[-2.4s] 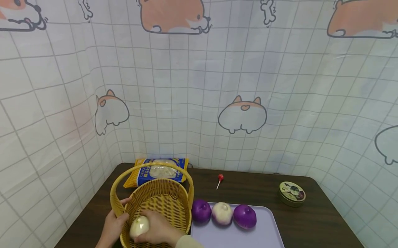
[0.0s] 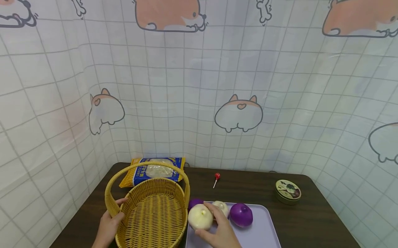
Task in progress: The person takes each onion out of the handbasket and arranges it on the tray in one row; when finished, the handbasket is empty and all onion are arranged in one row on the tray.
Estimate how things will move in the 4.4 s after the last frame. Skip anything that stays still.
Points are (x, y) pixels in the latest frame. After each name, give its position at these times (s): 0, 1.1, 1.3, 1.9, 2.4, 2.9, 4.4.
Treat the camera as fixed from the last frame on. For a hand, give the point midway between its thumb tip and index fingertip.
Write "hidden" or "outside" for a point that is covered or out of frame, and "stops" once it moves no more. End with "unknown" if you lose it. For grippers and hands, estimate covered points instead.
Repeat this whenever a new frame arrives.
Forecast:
pale white onion: (200, 217) (246, 207) (254, 206) (269, 213) (267, 216) stops
right hand: (199, 212) (244, 201) (252, 200) (266, 207) (264, 210) (262, 211) (266, 213)

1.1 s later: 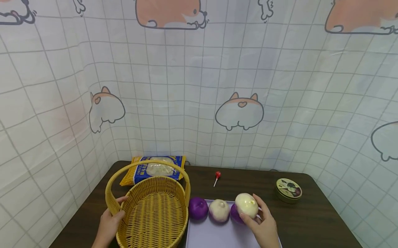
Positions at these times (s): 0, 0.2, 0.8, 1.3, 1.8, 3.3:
pale white onion: (246, 205) (255, 205) (269, 212) (268, 215) stops
right hand: (245, 199) (253, 199) (267, 205) (265, 208) (262, 209) (267, 212)

